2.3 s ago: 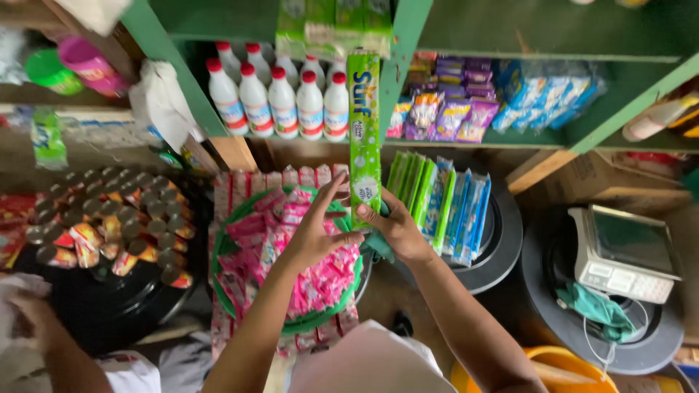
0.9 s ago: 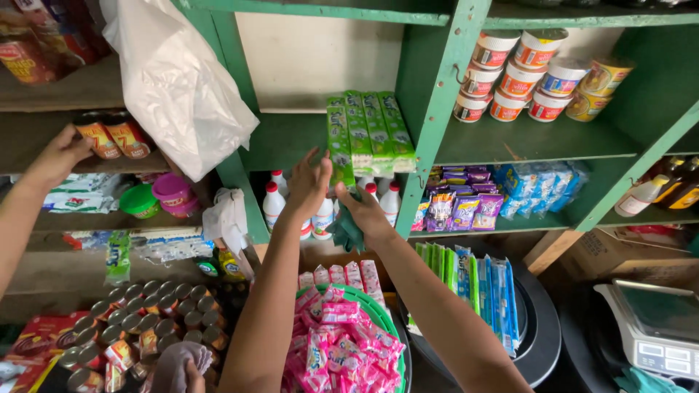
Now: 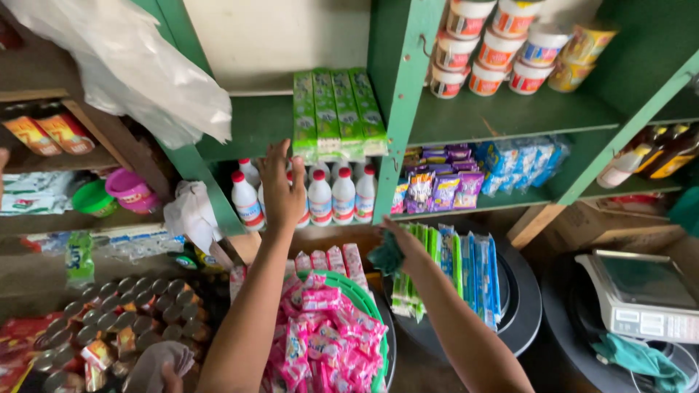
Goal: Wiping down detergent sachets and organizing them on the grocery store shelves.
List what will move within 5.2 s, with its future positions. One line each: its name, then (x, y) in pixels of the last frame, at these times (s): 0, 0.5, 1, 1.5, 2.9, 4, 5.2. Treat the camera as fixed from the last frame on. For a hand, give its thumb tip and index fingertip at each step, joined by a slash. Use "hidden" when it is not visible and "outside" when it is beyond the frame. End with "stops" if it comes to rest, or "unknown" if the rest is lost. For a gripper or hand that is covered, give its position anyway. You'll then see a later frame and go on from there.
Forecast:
green Surf detergent bar pack: (433, 260) (433, 260) (433, 260) (436, 259) (483, 313) (491, 316) (474, 306)
teal wiping cloth: (386, 257) (460, 336) (492, 327) (509, 338) (507, 286) (531, 257) (502, 292)
left hand: (300, 160)/(287, 141) (367, 263)/(365, 246) (445, 296)/(431, 276) (444, 296)/(435, 274) (466, 308)/(488, 311) (485, 279)/(510, 271) (462, 281)/(486, 278)
right hand: (385, 218)/(380, 228) (470, 321)/(467, 323) (498, 317)/(484, 303) (513, 327)/(499, 317) (513, 258)/(497, 256) (519, 272)/(505, 258) (509, 331)/(491, 315)

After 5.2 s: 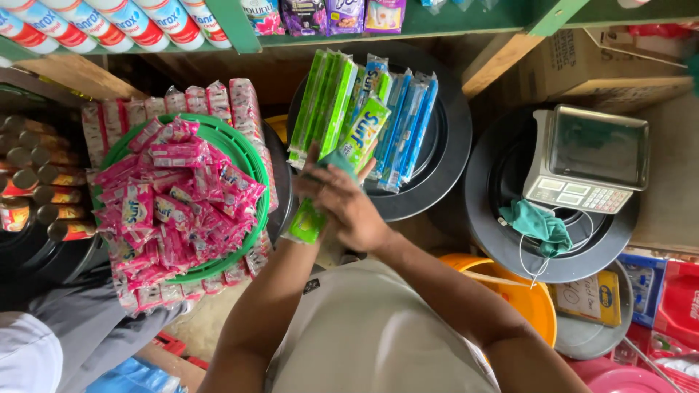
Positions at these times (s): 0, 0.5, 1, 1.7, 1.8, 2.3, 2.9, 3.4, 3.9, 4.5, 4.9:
teal wiping cloth: (336, 169) (337, 171) (390, 109) (381, 107) (359, 126) (369, 117) (339, 145) (397, 133) (419, 131) (413, 125) (352, 151)
left hand: (316, 141)/(344, 142) (313, 137)/(349, 130) (316, 140)/(355, 126) (318, 134)/(358, 124) (315, 132)/(340, 131) (320, 140)/(353, 128) (328, 140)/(360, 129) (335, 160)/(366, 148) (336, 154)/(351, 128) (326, 152)/(356, 143) (329, 159)/(349, 153)
right hand: (327, 217)/(303, 198) (324, 217)/(297, 189) (364, 130)/(352, 106) (360, 131)/(347, 115) (339, 162)/(325, 135) (350, 152)/(334, 136) (329, 188)/(310, 166) (410, 114)/(397, 103) (438, 112)/(435, 99) (426, 106)/(423, 93) (341, 179)/(322, 164)

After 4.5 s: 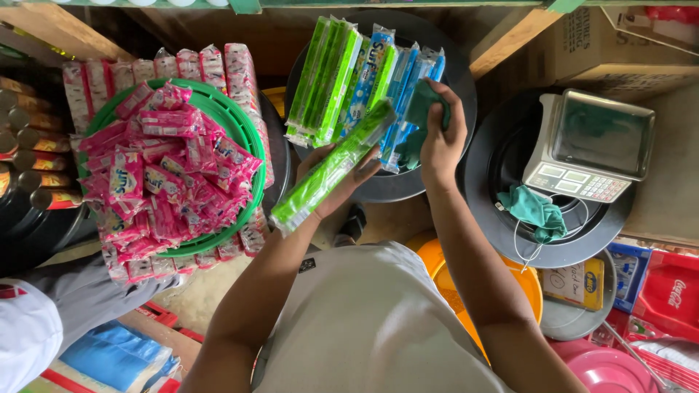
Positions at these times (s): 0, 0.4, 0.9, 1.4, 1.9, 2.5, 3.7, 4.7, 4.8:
green Surf detergent bar pack: (333, 167) (345, 164) (344, 159) (326, 180) (296, 179) (295, 150) (245, 148) (207, 124) (201, 120)
teal wiping cloth: (422, 120) (357, 145) (353, 155) (366, 106) (340, 115) (244, 183) (229, 120) (263, 232) (254, 232)
left hand: (329, 144)/(361, 136) (330, 149)/(351, 144) (309, 131)/(362, 123) (303, 141)/(346, 130) (276, 138)/(320, 139) (272, 120)/(310, 107) (222, 114)/(261, 106) (198, 133)/(174, 75) (198, 133)/(184, 69)
right hand: (436, 101)/(435, 87) (344, 174)/(325, 157) (333, 190)/(326, 188) (360, 117)/(343, 103) (321, 149)/(306, 137) (250, 233)/(212, 212) (229, 172)/(211, 164) (231, 189)/(237, 180) (224, 191)/(230, 183)

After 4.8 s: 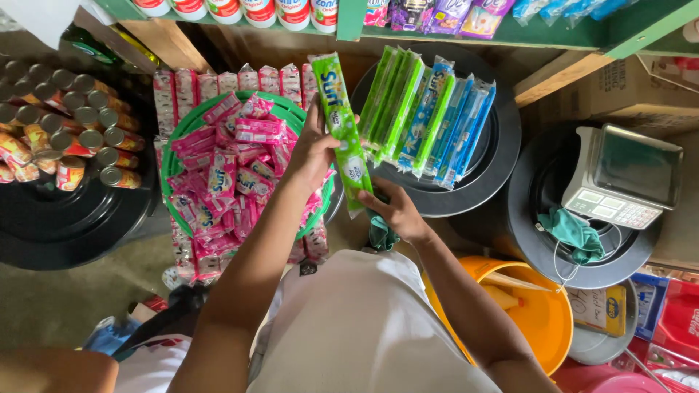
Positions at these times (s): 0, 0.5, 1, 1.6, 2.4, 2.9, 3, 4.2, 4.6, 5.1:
green Surf detergent bar pack: (342, 131) (318, 41) outside outside outside outside outside hidden hidden hidden
green Surf detergent bar pack: (402, 109) (402, 109) (402, 109) (402, 109) (402, 109) (402, 109) (402, 109) (402, 109) (402, 109) (394, 86)
teal wiping cloth: (381, 233) (348, 190) (323, 108) outside outside outside outside (404, 66) (436, 178) (449, 184)
left hand: (340, 142)/(326, 87) (304, 118)/(300, 64) (269, 32)/outside outside outside outside outside outside (366, 124)/(374, 114) (397, 119)/(389, 98)
right hand: (361, 194)/(355, 189) (333, 148)/(328, 147) (311, 25)/(302, 21) outside outside outside outside (437, 10)/(426, 12) (445, 167)/(438, 165) (461, 173)/(455, 166)

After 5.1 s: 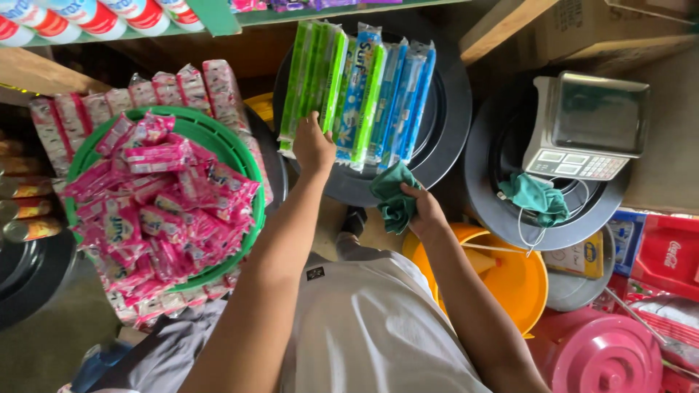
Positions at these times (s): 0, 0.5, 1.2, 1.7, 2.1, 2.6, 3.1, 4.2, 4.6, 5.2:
green Surf detergent bar pack: (333, 83) (341, 125) (355, 175) (361, 174) (351, 175) (345, 163) (348, 166) (345, 157) (345, 142) (347, 138)
teal wiping cloth: (394, 196) (399, 164) (395, 126) (437, 119) (359, 156) (341, 194) (356, 141) (352, 143) (319, 214) (319, 213)
left hand: (331, 132)/(317, 111) (331, 175)/(326, 156) (349, 169)/(368, 170) (342, 156)/(373, 135) (318, 152)/(357, 146) (298, 149)/(355, 130) (307, 147)/(358, 133) (302, 138)/(357, 122) (301, 133)/(356, 116) (296, 122)/(358, 101)
right hand: (404, 184)/(400, 174) (414, 148)/(407, 135) (409, 110)/(391, 102) (455, 114)/(439, 93) (356, 178)/(344, 150) (333, 228)/(313, 198) (360, 164)/(351, 134) (356, 164)/(340, 134) (330, 242)/(301, 216) (328, 243)/(306, 217)

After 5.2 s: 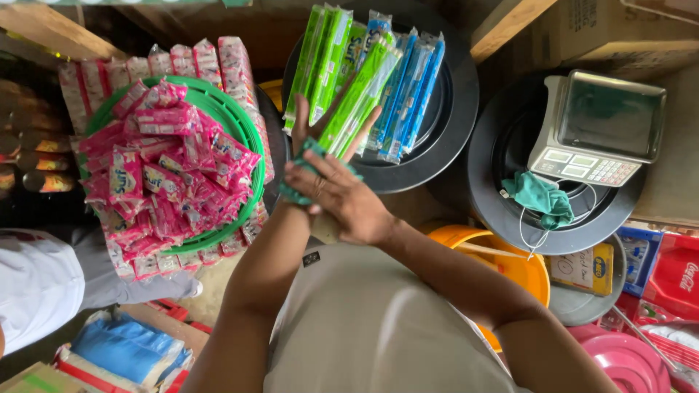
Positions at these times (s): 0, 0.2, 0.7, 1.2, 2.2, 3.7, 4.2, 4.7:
green Surf detergent bar pack: (349, 117) (356, 118) (347, 153) (353, 160) (348, 135) (351, 149) (357, 154) (361, 165)
teal wiping cloth: (308, 175) (309, 177) (424, 115) (419, 130) (306, 191) (320, 179) (352, 130) (422, 108)
left hand: (297, 86)/(359, 71) (308, 91)/(367, 76) (345, 135)/(375, 112) (330, 122)/(366, 107) (317, 118)/(354, 102) (315, 142)/(351, 121) (329, 144)/(349, 134) (349, 170)/(377, 119)
right hand: (314, 207)/(294, 176) (323, 214)/(295, 187) (456, 99)/(430, 84) (438, 118)/(422, 105) (323, 211)/(303, 181) (335, 198)/(312, 169) (361, 152)/(356, 113) (428, 102)/(424, 87)

